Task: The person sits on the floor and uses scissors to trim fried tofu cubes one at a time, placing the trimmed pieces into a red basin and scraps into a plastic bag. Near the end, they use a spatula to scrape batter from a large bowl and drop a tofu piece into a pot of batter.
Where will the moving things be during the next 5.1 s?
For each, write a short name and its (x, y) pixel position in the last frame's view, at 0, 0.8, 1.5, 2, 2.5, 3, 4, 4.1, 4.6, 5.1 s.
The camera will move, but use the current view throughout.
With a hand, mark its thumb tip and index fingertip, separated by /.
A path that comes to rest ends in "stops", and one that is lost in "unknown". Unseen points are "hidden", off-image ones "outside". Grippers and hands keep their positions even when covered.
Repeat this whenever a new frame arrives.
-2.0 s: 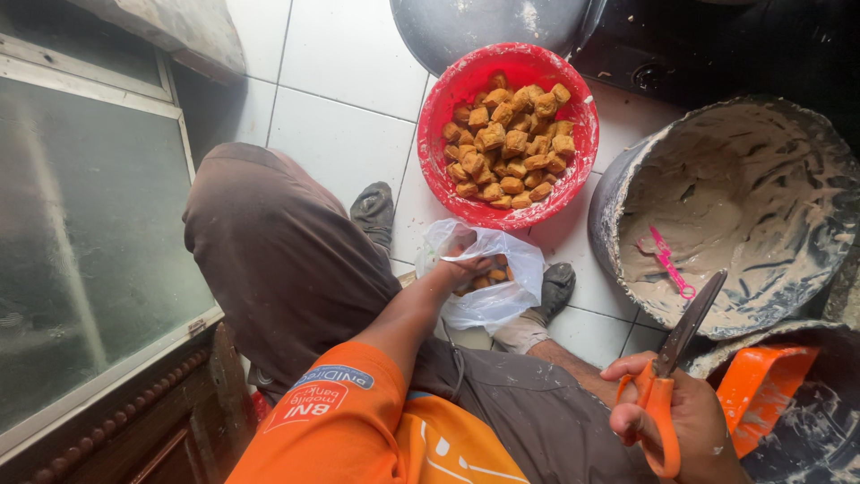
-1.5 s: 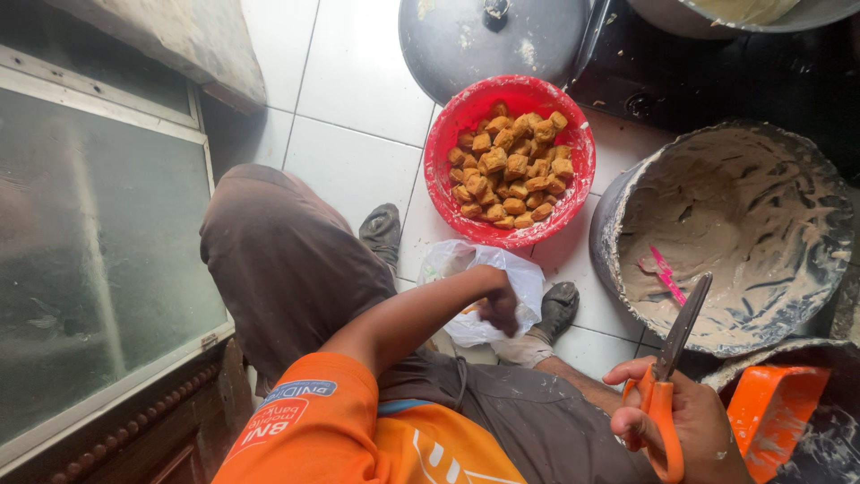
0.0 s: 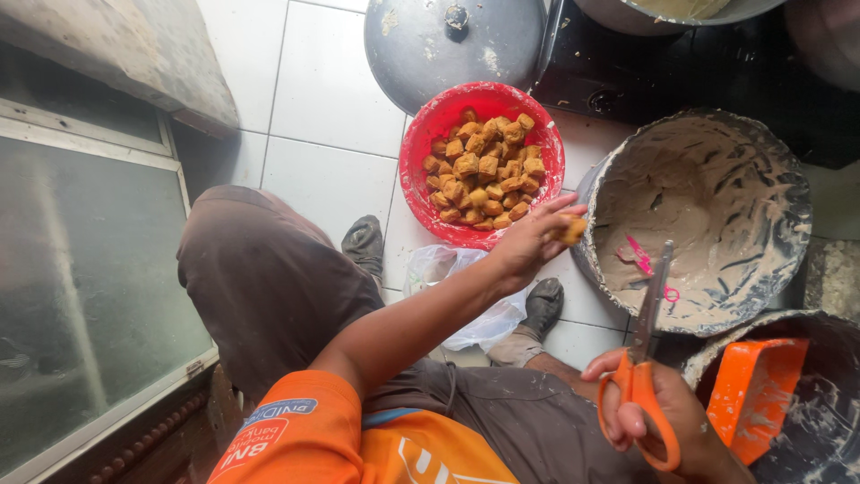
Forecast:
orange-handled scissors: (638, 360) (632, 376) (640, 363) (627, 367) (620, 368) (613, 363) (718, 344) (718, 342) (617, 384) (619, 378)
white plastic bag: (465, 296) (465, 296) (465, 298) (470, 298) (475, 304) (480, 299) (490, 303) stops
fried tofu cube: (572, 230) (649, 298) hidden hidden hidden hidden hidden hidden hidden hidden
fried tofu cube: hidden hidden hidden hidden hidden hidden (650, 323) (647, 317) (610, 241) (619, 307)
fried tofu cube: hidden hidden hidden hidden hidden hidden (598, 307) (597, 304) (565, 244) (577, 288)
left hand: (563, 217)/(574, 198) (629, 302)/(642, 259) (483, 315)/(485, 286) (518, 293)/(507, 277) (521, 331)/(499, 289) (511, 324)/(500, 313) (637, 341)/(650, 324) (636, 325)/(649, 312) (592, 245)/(605, 242) (606, 322)/(607, 311)
right hand: (631, 411)/(590, 375) (633, 424)/(577, 378) (624, 407)/(597, 373) (599, 407)/(587, 375) (581, 414)/(578, 374) (577, 406)/(575, 370) (651, 339)/(652, 336) (654, 347)/(653, 329) (642, 438)/(556, 385) (611, 434)/(578, 393)

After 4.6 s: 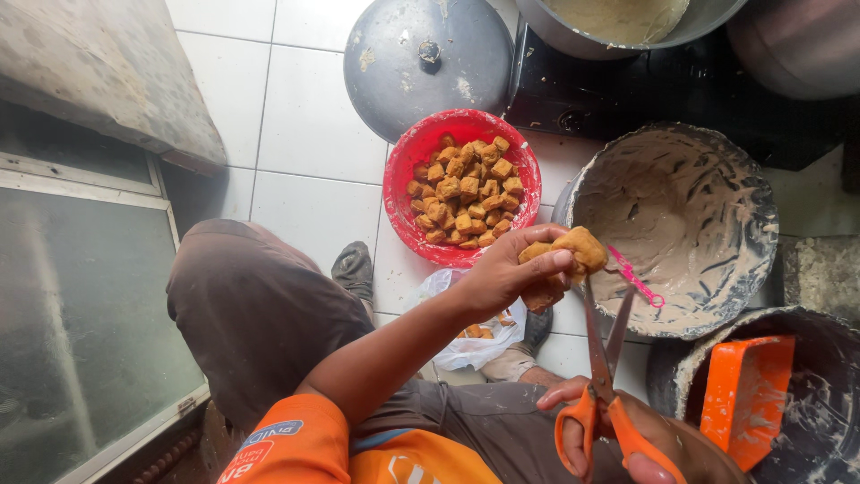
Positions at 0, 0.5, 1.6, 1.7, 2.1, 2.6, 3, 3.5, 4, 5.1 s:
orange-handled scissors: (602, 390) (607, 385) (624, 361) (598, 379) (609, 386) (610, 366) (586, 376) (606, 385) (626, 364) (597, 368)
fried tofu cube: (582, 250) (597, 314) hidden hidden hidden hidden hidden hidden hidden hidden
fried tofu cube: (540, 255) (556, 298) (578, 260) (574, 250) (606, 310) hidden hidden hidden hidden hidden
fried tofu cube: hidden hidden (537, 258) (532, 253) (564, 300) (496, 250) (567, 240) (603, 305) hidden hidden
left hand: (565, 255)/(579, 251) (585, 329)/(588, 319) (568, 249)/(589, 255) (555, 236)/(583, 242) (597, 310)/(600, 301) (486, 214)/(516, 220) (551, 235)/(568, 226) (590, 314)/(599, 281) (513, 246)/(512, 245) (460, 321)/(470, 312)
right hand: (627, 441)/(545, 397) (601, 442)/(569, 404) (632, 408)/(569, 366) (640, 442)/(552, 388) (640, 449)/(558, 396) (589, 414)/(576, 381) (602, 443)/(535, 376) (636, 456)/(548, 390) (615, 408)/(585, 377) (566, 413)/(564, 380)

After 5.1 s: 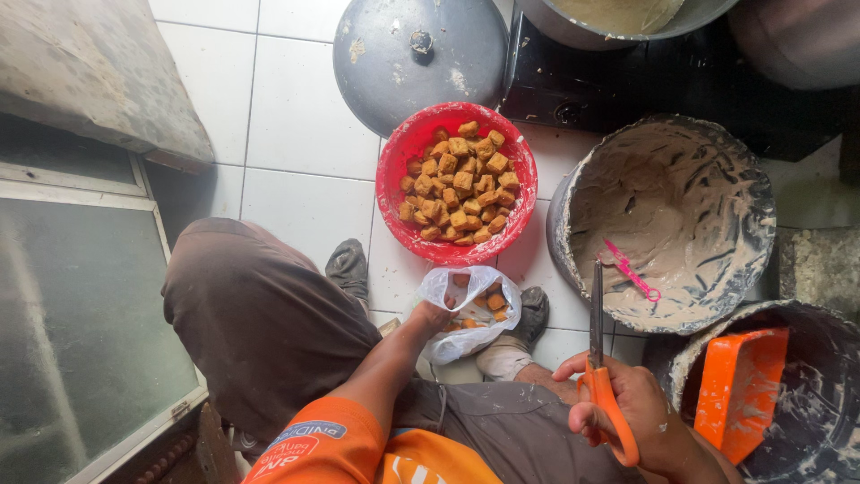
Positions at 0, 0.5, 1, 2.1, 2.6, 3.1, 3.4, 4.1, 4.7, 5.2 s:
orange-handled scissors: (597, 366) (597, 368) (600, 362) (601, 410) (643, 350) (587, 383) (602, 385) (608, 362) (592, 369) (594, 372)
fried tofu cube: hidden hidden hidden (580, 292) (485, 193) hidden hidden hidden hidden hidden
fried tofu cube: hidden hidden hidden hidden (507, 237) (575, 239) (607, 295) hidden hidden hidden
left hand: (458, 316)/(467, 307) (460, 283)/(468, 273) (500, 356)/(485, 348) (584, 309)/(607, 297) (513, 216)/(514, 212) (557, 240)/(564, 210) (589, 293)/(599, 247) (514, 317)/(512, 314) (461, 339)/(489, 321) (441, 323)/(444, 318)
right hand: (566, 411)/(564, 377) (562, 411)/(562, 375) (571, 407)/(564, 368) (645, 470)/(545, 410) (625, 378)/(602, 368) (633, 457)/(537, 391) (636, 467)/(548, 391) (583, 408)/(571, 378) (561, 418)/(559, 381) (560, 417)/(559, 381)

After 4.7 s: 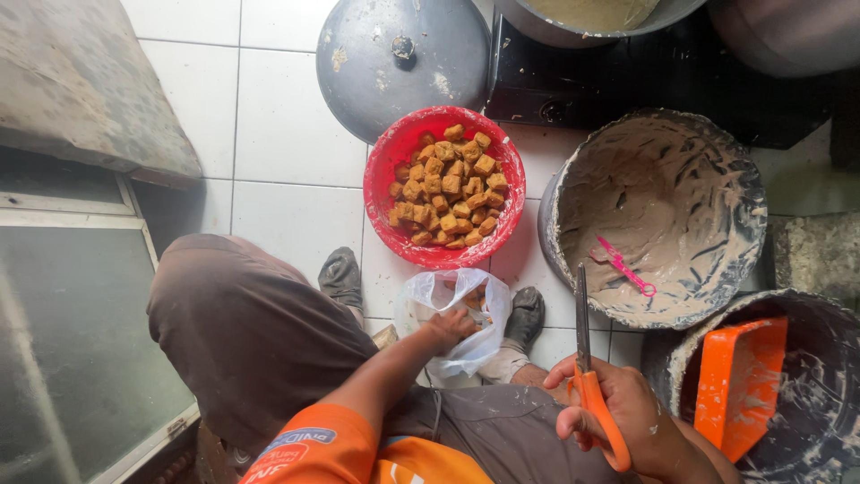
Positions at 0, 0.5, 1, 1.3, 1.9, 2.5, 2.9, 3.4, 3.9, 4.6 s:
orange-handled scissors: (585, 370) (586, 372) (590, 366) (597, 376) (595, 374) (627, 342) (663, 337) (595, 366) (582, 384) (670, 371)
white plastic bag: (453, 320) (444, 320) (436, 315) stops
fried tofu cube: hidden hidden (481, 350) (572, 244) (582, 288) hidden hidden hidden hidden hidden
fried tofu cube: hidden hidden hidden (536, 244) (545, 281) (563, 298) (588, 332) (561, 246) (570, 259) hidden
left hand: (458, 342)/(485, 322) (437, 327)/(440, 321) (486, 350)/(490, 345) (560, 244)/(575, 245) (573, 301)/(578, 289) (576, 287)/(593, 282) (604, 342)/(605, 321) (557, 255)/(572, 240) (563, 272)/(577, 258) (466, 199)/(438, 169)
right hand: (555, 420)/(553, 382) (553, 420)/(552, 383) (560, 412)/(558, 379) (600, 440)/(544, 382) (581, 427)/(564, 391) (587, 363)/(601, 345) (616, 348)/(622, 343) (607, 433)/(547, 373) (624, 453)/(528, 392) (644, 415)/(619, 383)

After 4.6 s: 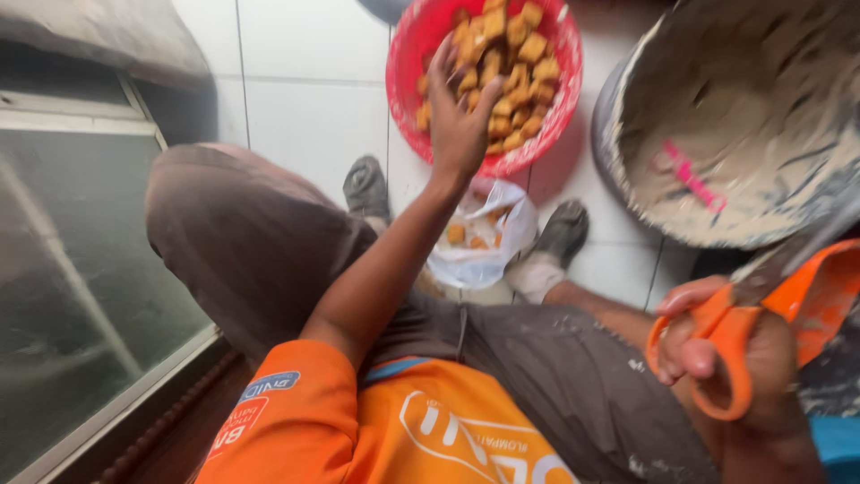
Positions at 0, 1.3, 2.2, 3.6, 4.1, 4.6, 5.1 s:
orange-handled scissors: (743, 296) (710, 313) (658, 331) (669, 310) (652, 302) (654, 289) (647, 283)
white plastic bag: (481, 234) (481, 234) (481, 234) (471, 225) (471, 225) (472, 226) (436, 216)
fried tofu cube: hidden (562, 243) (660, 250) hidden hidden hidden hidden
left hand: (508, 88)/(475, 49) (572, 257)/(581, 247) (649, 265)/(666, 235) (495, 226)/(507, 205) (503, 231)/(523, 214) (487, 253)/(475, 245) (523, 215)/(513, 217)
right hand: (702, 342)/(673, 305) (656, 366)/(647, 316) (694, 411)/(599, 345) (624, 355)/(616, 316) (607, 339)/(605, 309) (609, 325)/(606, 291) (600, 320)/(604, 286)

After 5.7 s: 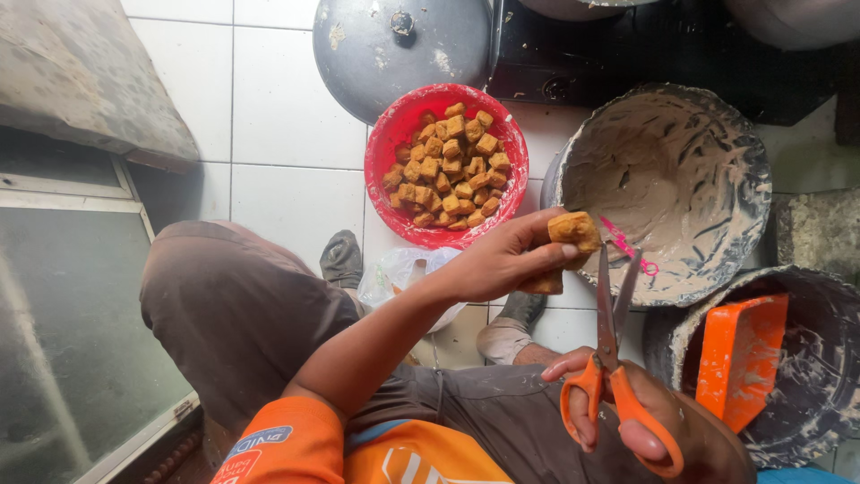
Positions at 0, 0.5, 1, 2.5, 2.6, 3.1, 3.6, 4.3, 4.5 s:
orange-handled scissors: (609, 360) (600, 376) (652, 325) (606, 361) (606, 358) (624, 330) (583, 368) (599, 342) (633, 332)
fried tofu cube: (574, 234) (579, 267) (518, 196) hidden hidden hidden hidden hidden hidden
fried tofu cube: hidden hidden (556, 243) (605, 272) (607, 269) hidden hidden hidden hidden
fried tofu cube: (543, 281) (540, 310) (533, 259) (566, 311) (569, 309) (520, 239) (564, 237) (596, 279) (515, 189)
left hand: (573, 246)/(590, 241) (575, 280)/(590, 290) (539, 221)/(564, 247) (587, 275)/(600, 275) (588, 280)/(598, 277) (510, 197)/(554, 204) (555, 238)/(576, 201) (580, 284)/(587, 249) (516, 200)/(509, 175)
right hand: (654, 440)/(550, 370) (674, 463)/(551, 394) (617, 360)/(610, 344) (652, 442)/(548, 362) (626, 426)/(553, 365) (608, 372)/(583, 348) (639, 442)/(542, 374) (576, 380)/(569, 361) (600, 371)/(589, 346)

